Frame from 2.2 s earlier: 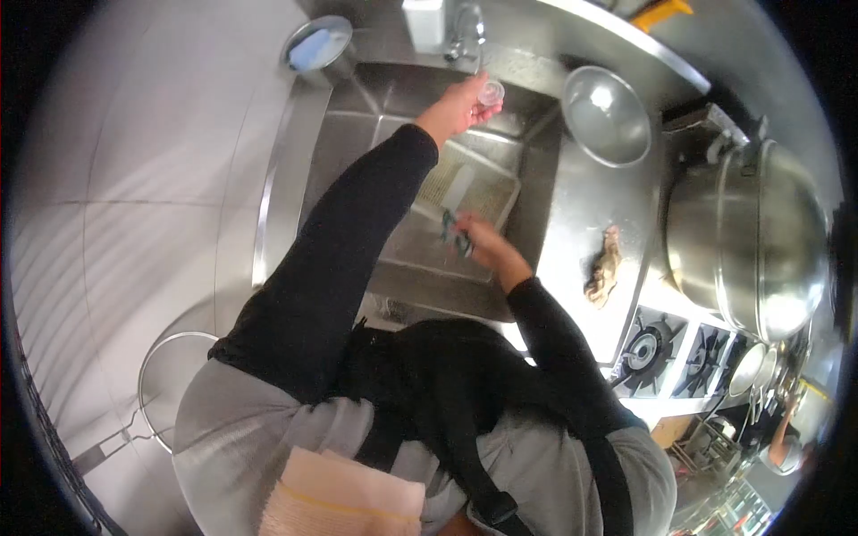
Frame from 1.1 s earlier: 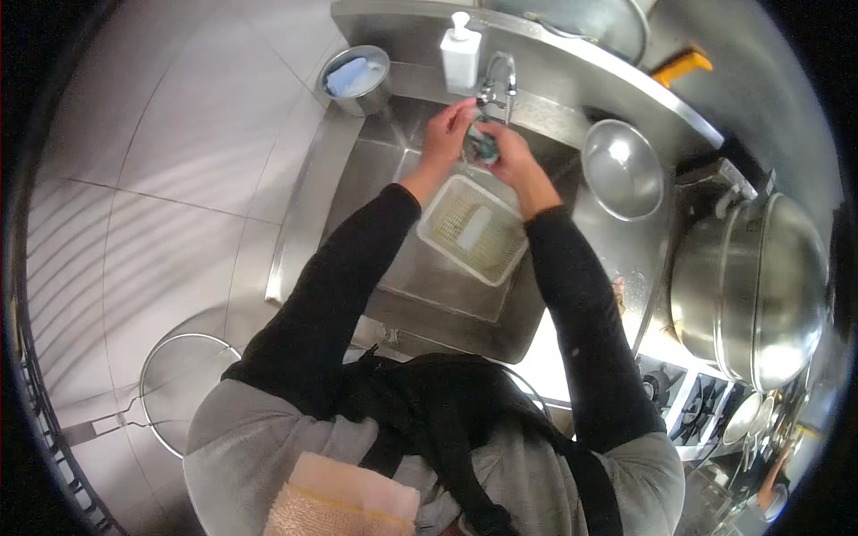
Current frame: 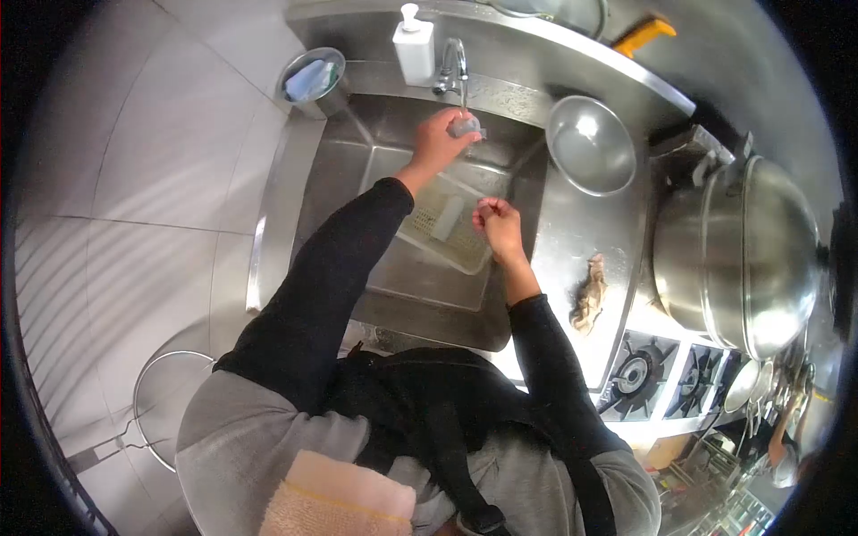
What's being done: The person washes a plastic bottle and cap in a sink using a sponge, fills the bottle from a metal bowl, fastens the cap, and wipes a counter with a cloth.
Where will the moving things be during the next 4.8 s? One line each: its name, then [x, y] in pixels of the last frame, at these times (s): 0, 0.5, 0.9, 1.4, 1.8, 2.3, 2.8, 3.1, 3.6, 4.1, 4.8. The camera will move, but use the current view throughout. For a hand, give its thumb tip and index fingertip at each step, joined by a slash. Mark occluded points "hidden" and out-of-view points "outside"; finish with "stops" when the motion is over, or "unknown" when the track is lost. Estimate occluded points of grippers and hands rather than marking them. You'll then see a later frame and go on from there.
translucent plastic squeeze bottle: [448, 217] [448, 217] [448, 217] [462, 216] [487, 143] [466, 151] [393, 171] [373, 178] [434, 148] [451, 181] [371, 258]
small clear nozzle cap: [464, 127] [439, 110] [492, 210] [504, 298] [490, 272] [500, 284] [468, 160] [422, 100] [452, 182] [479, 265] [459, 243]
left hand: [476, 133]/[469, 116] [404, 113]/[415, 121] [494, 135]/[490, 152] [467, 224]/[457, 212] [499, 142]/[489, 128] [462, 131]/[458, 128] [396, 165]/[411, 168] [376, 168]/[394, 172] [405, 127]/[423, 130] [461, 151]/[464, 158] [400, 229]/[387, 225]
right hand: [483, 203]/[479, 201] [430, 112]/[431, 101] [487, 208]/[488, 206] [504, 296]/[508, 288] [484, 280]/[489, 263] [504, 281]/[501, 269] [474, 143]/[466, 146] [416, 113]/[426, 102] [451, 150]/[451, 155] [481, 252]/[477, 250] [455, 246]/[457, 226]

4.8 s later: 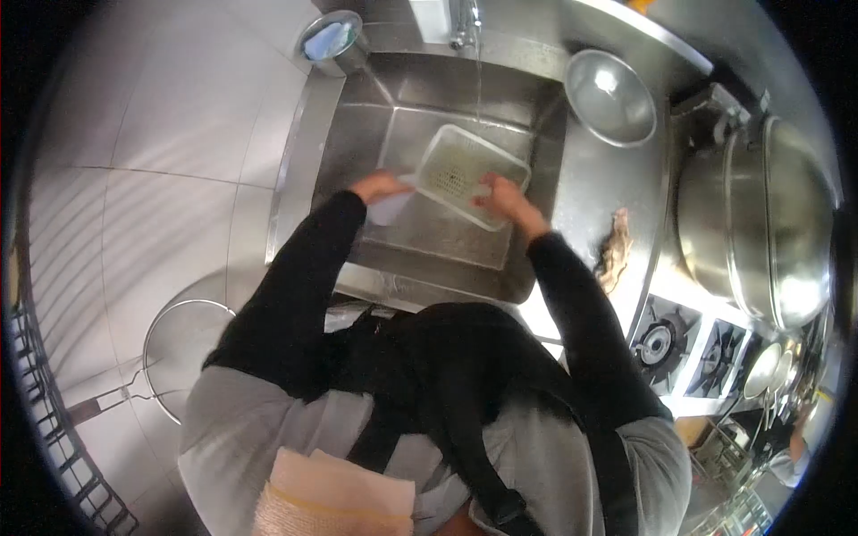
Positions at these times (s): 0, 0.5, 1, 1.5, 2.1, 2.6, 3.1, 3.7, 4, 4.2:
translucent plastic squeeze bottle: [390, 202] [432, 167] [481, 175] [471, 201] [497, 143] [506, 143] [503, 127] [505, 127] [512, 127] [513, 128]
small clear nozzle cap: [480, 192] [460, 197] [438, 202] [415, 209] [471, 146] [484, 149] hidden hidden hidden hidden
stainless steel mixing bowl: [610, 98] [610, 98] [610, 98] [610, 98] [609, 100] [599, 67] [584, 44] [587, 43] stops
left hand: [420, 176]/[408, 174] [426, 138]/[455, 150] [476, 206]/[486, 149] [439, 177]/[440, 181] [496, 162]/[496, 122] [513, 165]/[507, 129] [521, 153]/[508, 117] [526, 152]/[510, 112] stops
right hand: [476, 194]/[478, 175] [458, 193]/[474, 162] [478, 192]/[497, 155] [470, 205]/[469, 209] [607, 130]/[600, 130] [647, 120]/[646, 117] [648, 98]/[651, 97] [654, 96]/[657, 92] [658, 98]/[663, 94] [661, 98]/[665, 94]

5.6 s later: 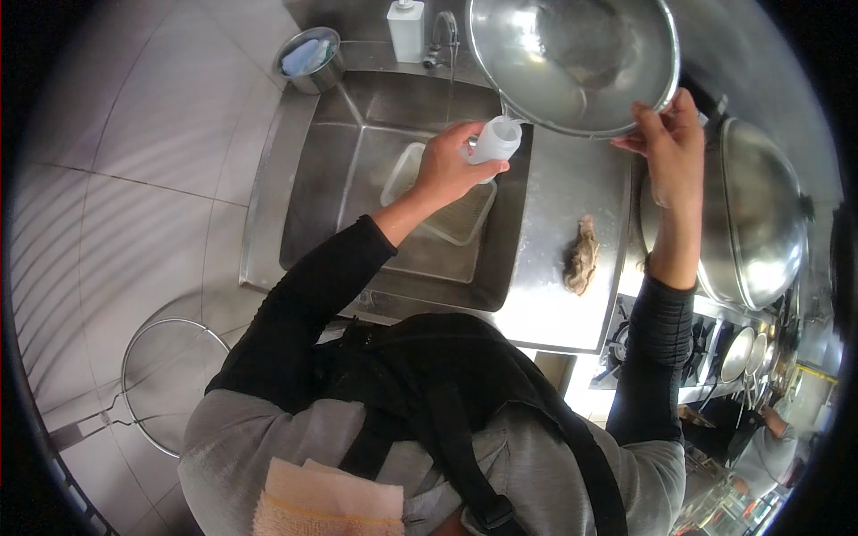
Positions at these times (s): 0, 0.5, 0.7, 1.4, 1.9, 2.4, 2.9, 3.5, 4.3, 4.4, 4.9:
translucent plastic squeeze bottle: [495, 143] [497, 144] [496, 141] [499, 137] [504, 131] [479, 133] [342, 177] [372, 168] [622, 336] [628, 365] [647, 427]
small clear nozzle cap: hidden hidden hidden hidden hidden hidden [319, 192] [407, 183] [512, 180] [546, 203] [669, 425]
stainless steel mixing bowl: [572, 55] [573, 51] [570, 52] [565, 47] [564, 42] [570, 67] [444, 201] [445, 198] [445, 198] [445, 198] hidden
left hand: [508, 166]/[491, 128] [505, 167]/[491, 133] [507, 166]/[491, 128] [510, 159]/[490, 119] [516, 153]/[497, 116] [489, 156]/[468, 120] [349, 192]/[331, 169] [379, 185]/[364, 156] [504, 167]/[512, 164] [537, 188]/[547, 187] [652, 429]/[672, 417]
right hand: [638, 105]/[641, 99] [640, 102]/[643, 98] [637, 103]/[641, 99] [628, 108]/[634, 102] [626, 110]/[636, 107] [591, 124]/[597, 119] [451, 219]/[449, 222] [449, 205]/[452, 195] [595, 347]/[632, 328] [605, 376]/[640, 360] [633, 438]/[659, 425]

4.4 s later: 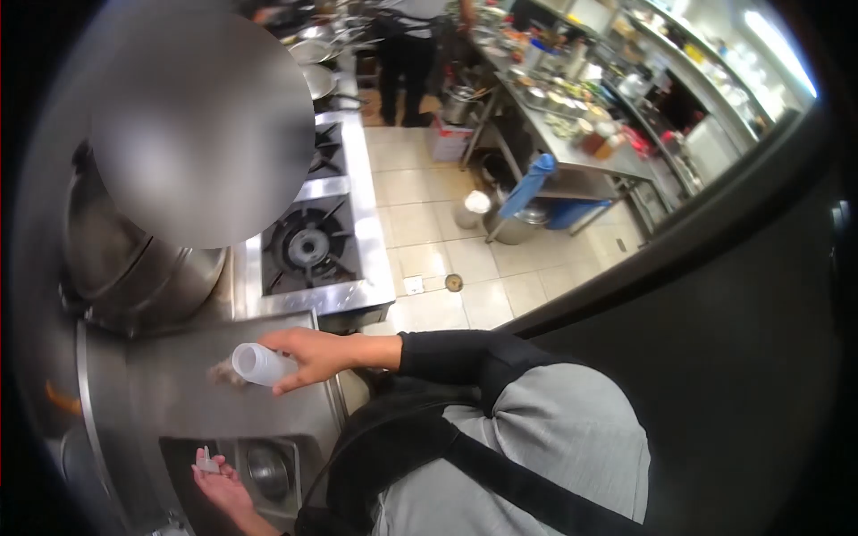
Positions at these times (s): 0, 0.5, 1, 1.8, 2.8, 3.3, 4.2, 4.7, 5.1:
translucent plastic squeeze bottle: [264, 366] [346, 242] [452, 136] [540, 103] [600, 125] [633, 143] [624, 148] stops
small clear nozzle cap: [206, 462] [321, 233] [446, 123] [540, 90] [614, 126] [638, 140] [628, 141] stops
pale green wiping cloth: [559, 126] [559, 126] [559, 126] [559, 126] [559, 126] [559, 126] [557, 120] [502, 86] [494, 57]
left hand: [203, 468]/[199, 451] [334, 256]/[316, 226] [450, 137]/[447, 121] [540, 94]/[545, 94] [599, 117]/[604, 118] [571, 108]/[575, 103] [449, 127]/[450, 126] [473, 73]/[475, 81] [497, 51]/[499, 55]
right hand: [282, 396]/[254, 355] [361, 259]/[339, 227] [460, 150]/[445, 138] [533, 113]/[540, 109] [597, 133]/[594, 128] [628, 142]/[633, 142] [557, 126]/[558, 120] [511, 81]/[515, 83] [508, 54]/[508, 55]

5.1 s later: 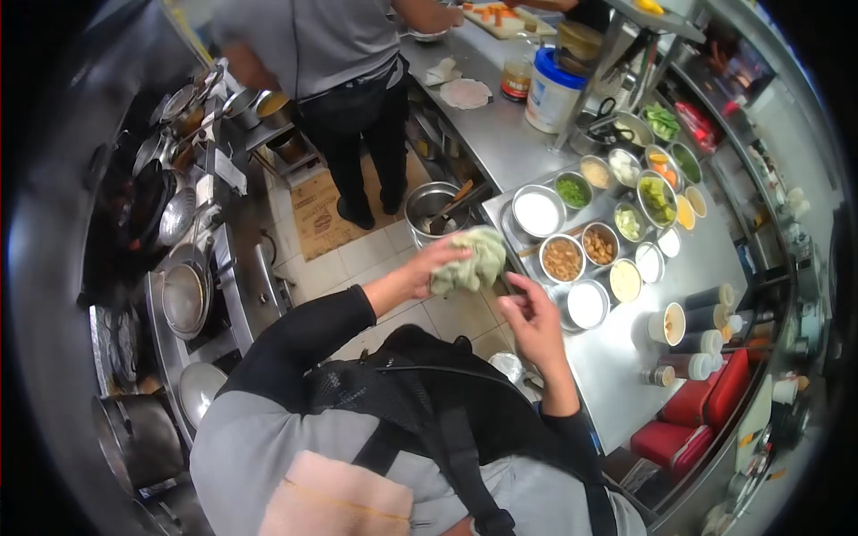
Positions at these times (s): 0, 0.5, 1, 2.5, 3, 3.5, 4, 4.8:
pale green wiping cloth: [469, 260] [482, 109] [509, 133] [554, 171] [456, 214] [522, 169] [567, 159] [618, 45]
left hand: [472, 250]/[480, 236] [479, 113]/[482, 103] [493, 138]/[497, 139] [544, 165]/[557, 152] [446, 193]/[463, 196] [504, 156]/[513, 150] [554, 161]/[567, 153] [611, 50]/[596, 32]
right hand: [505, 304]/[508, 284] [511, 281]/[511, 281] [479, 264]/[477, 264] [501, 294]/[502, 294] [479, 323]/[483, 318] [493, 313]/[496, 314] [480, 337]/[480, 339] [522, 323]/[519, 328]

